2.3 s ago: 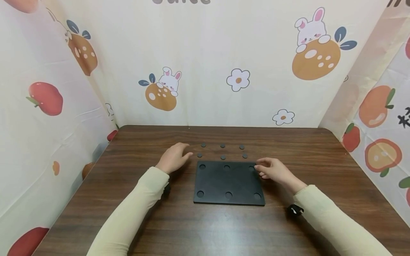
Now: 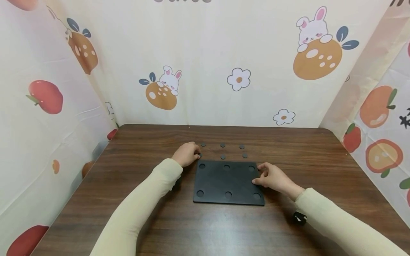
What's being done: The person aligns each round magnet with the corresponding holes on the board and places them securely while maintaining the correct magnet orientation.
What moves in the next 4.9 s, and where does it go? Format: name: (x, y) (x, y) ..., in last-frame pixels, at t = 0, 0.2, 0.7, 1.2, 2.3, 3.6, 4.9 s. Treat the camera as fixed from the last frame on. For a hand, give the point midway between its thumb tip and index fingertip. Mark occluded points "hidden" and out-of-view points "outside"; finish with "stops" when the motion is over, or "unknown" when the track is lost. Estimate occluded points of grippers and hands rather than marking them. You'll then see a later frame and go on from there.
small dark round magnet: (200, 155) (200, 155) (200, 156) (200, 157) (202, 165) stops
left hand: (200, 157) (200, 157) (199, 158) (199, 158) (202, 165) stops

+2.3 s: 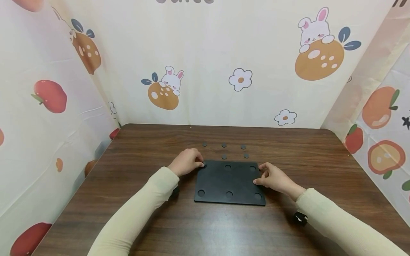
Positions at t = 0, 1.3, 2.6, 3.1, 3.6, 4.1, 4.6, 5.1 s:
left hand: (204, 165) (204, 167) (204, 167) (205, 163) (205, 151) (204, 143) stops

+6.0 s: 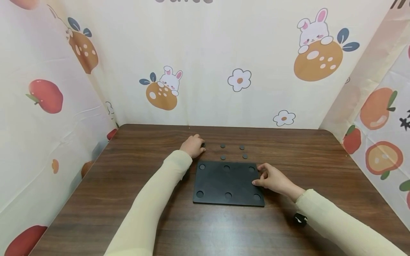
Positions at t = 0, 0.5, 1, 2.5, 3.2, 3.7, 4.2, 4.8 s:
small dark round magnet: (203, 145) (203, 146) (202, 147) (208, 158) (209, 166) (208, 171) (206, 175) (204, 181)
left hand: (205, 147) (205, 148) (204, 150) (209, 160) (209, 169) (208, 173) (206, 178) (204, 184)

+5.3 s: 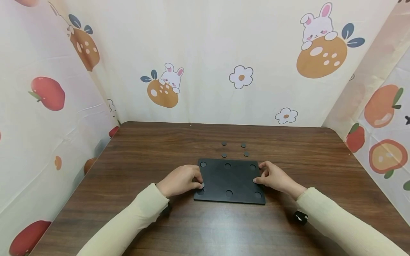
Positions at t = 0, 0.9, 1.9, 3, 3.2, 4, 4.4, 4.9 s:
left hand: (203, 189) (202, 194) (201, 195) (203, 194) (204, 192) (211, 170) (215, 159) (220, 152)

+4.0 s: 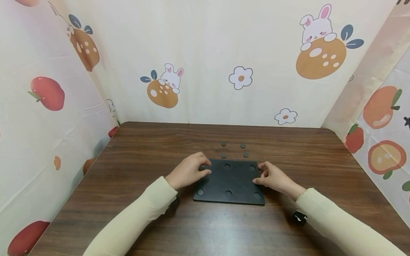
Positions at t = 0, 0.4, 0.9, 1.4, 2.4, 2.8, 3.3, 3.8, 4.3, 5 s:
left hand: (211, 171) (215, 160) (219, 153) (223, 150) (226, 157) (225, 158) (224, 158) (221, 159) (221, 159) (227, 161)

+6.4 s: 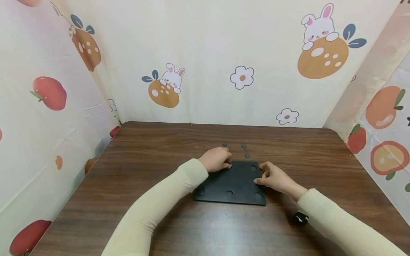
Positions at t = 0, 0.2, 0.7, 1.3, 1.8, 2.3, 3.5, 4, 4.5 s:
left hand: (230, 168) (230, 168) (230, 168) (230, 168) (230, 168) (230, 169) (228, 146) stops

